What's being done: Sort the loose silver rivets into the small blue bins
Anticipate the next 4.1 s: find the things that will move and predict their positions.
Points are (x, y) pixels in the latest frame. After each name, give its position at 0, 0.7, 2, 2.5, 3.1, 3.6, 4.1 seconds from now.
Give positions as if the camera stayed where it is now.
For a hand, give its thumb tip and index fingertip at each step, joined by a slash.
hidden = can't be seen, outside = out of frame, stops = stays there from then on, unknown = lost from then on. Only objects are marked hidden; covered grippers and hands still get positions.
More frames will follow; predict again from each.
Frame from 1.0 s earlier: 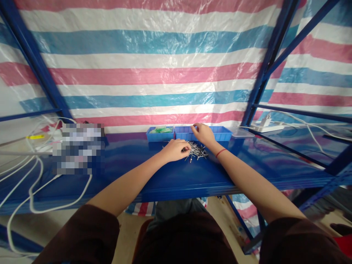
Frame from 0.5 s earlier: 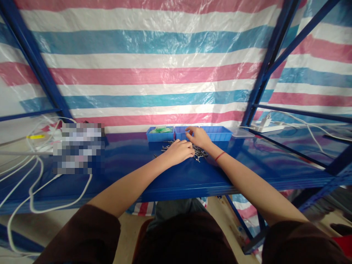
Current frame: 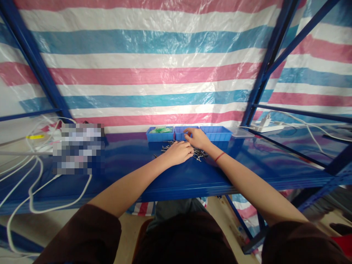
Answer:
silver rivet: hidden hidden (180, 132) (190, 126) hidden hidden hidden
left hand: (193, 154)/(191, 155) (194, 151)/(194, 153) (183, 136)/(182, 136) (183, 136)/(184, 133) (195, 154)/(194, 155) (193, 151)/(191, 153) (178, 136)/(179, 137)
right hand: (185, 135)/(183, 133) (188, 133)/(185, 131) (182, 132)/(179, 132) (191, 126)/(190, 130) (189, 131)/(188, 130) (188, 133)/(186, 131) (182, 137)/(180, 139)

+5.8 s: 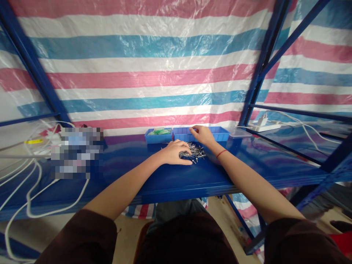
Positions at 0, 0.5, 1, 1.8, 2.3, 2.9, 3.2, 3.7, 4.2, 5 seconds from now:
silver rivet: hidden hidden hidden hidden (180, 139) (180, 139) (182, 134) (179, 135) (179, 135) (181, 130)
left hand: (191, 164)/(191, 157) (189, 155)/(191, 155) (191, 155)/(192, 156) (191, 152)/(192, 153) (179, 141)/(181, 140) (179, 141)/(181, 141) (180, 141)/(179, 137) (178, 135)/(178, 135) stops
right hand: (190, 129)/(191, 131) (187, 133)/(186, 134) (186, 135)/(184, 136) (185, 136)/(184, 138) (185, 137)/(184, 140) (182, 139)/(182, 141) (184, 133)/(186, 137) (178, 135)/(181, 142) (179, 135)/(179, 139) (181, 130)/(183, 131)

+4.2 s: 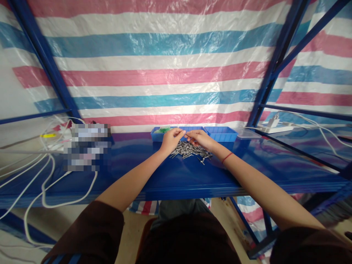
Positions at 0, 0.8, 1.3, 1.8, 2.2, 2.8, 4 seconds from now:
left hand: (185, 132)/(184, 134) (183, 132)/(187, 133) (194, 150)/(196, 149) (201, 155)/(200, 155) (199, 154)/(196, 155) (186, 133)/(187, 135) (186, 131)/(185, 131)
right hand: (185, 133)/(186, 138) (188, 129)/(190, 129) (196, 130)/(195, 125) (191, 133)/(188, 129) (191, 134)/(188, 130) (188, 133)/(187, 134) (192, 128)/(190, 131)

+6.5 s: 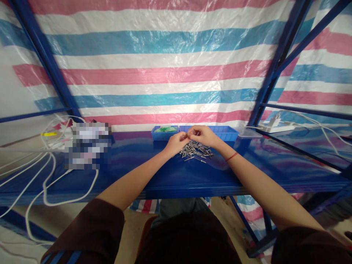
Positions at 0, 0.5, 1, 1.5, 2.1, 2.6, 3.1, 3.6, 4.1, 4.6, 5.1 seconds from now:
silver rivet: (188, 136) (196, 123) hidden hidden hidden hidden hidden hidden hidden hidden hidden
silver rivet: hidden hidden hidden hidden hidden (190, 138) (188, 133) (188, 132) (195, 126) hidden hidden
left hand: (191, 138)/(190, 139) (187, 135)/(186, 132) (188, 145)/(192, 147) (186, 145)/(190, 146) (187, 145)/(190, 147) (192, 143)/(189, 145) (191, 137)/(189, 140) (188, 135)/(187, 136) (186, 142)/(190, 142) (182, 144)/(185, 146) (184, 145)/(186, 145)
right hand: (190, 135)/(189, 137) (197, 124)/(196, 127) (201, 144)/(199, 147) (200, 150)/(199, 151) (196, 145)/(197, 145) (192, 139)/(189, 141) (188, 132)/(189, 133) (192, 132)/(191, 134) (196, 128)/(197, 128) (187, 150)/(189, 150) (190, 145)/(189, 147)

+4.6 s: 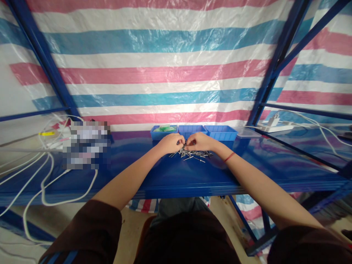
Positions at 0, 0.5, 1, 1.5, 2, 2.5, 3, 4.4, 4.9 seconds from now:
silver rivet: hidden hidden (183, 134) (182, 134) (188, 126) hidden hidden hidden hidden
left hand: (181, 144)/(185, 146) (183, 144)/(185, 145) (186, 137)/(184, 141) (186, 137)/(185, 138) (185, 132)/(183, 131) (175, 143)/(177, 143) (171, 154)/(168, 156) (185, 134)/(186, 136) (184, 136)/(182, 136)
right hand: (186, 150)/(188, 150) (189, 145)/(188, 147) (184, 134)/(186, 135) (184, 135)/(181, 136) (190, 126)/(189, 129) (194, 134)/(191, 136) (190, 142)/(188, 145) (184, 132)/(186, 132) (186, 134)/(185, 133)

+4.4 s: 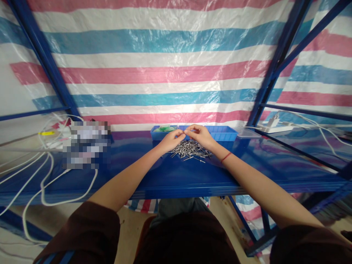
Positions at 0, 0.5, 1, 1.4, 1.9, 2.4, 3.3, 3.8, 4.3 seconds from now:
silver rivet: hidden hidden hidden hidden hidden (183, 137) (180, 130) (193, 124) hidden
left hand: (186, 134)/(186, 137) (184, 136)/(182, 137) (181, 135)/(181, 138) (181, 137)/(184, 138) (176, 138)/(180, 138) (181, 136)/(183, 140) (182, 132)/(181, 134) (178, 131)/(179, 134) (184, 145)/(185, 147)
right hand: (185, 132)/(186, 132) (187, 134)/(185, 133) (196, 126)/(197, 126) (190, 149)/(186, 151) (184, 148)/(184, 151) (186, 138)/(183, 141) (183, 130)/(180, 131) (193, 125)/(193, 127) (191, 142)/(186, 144)

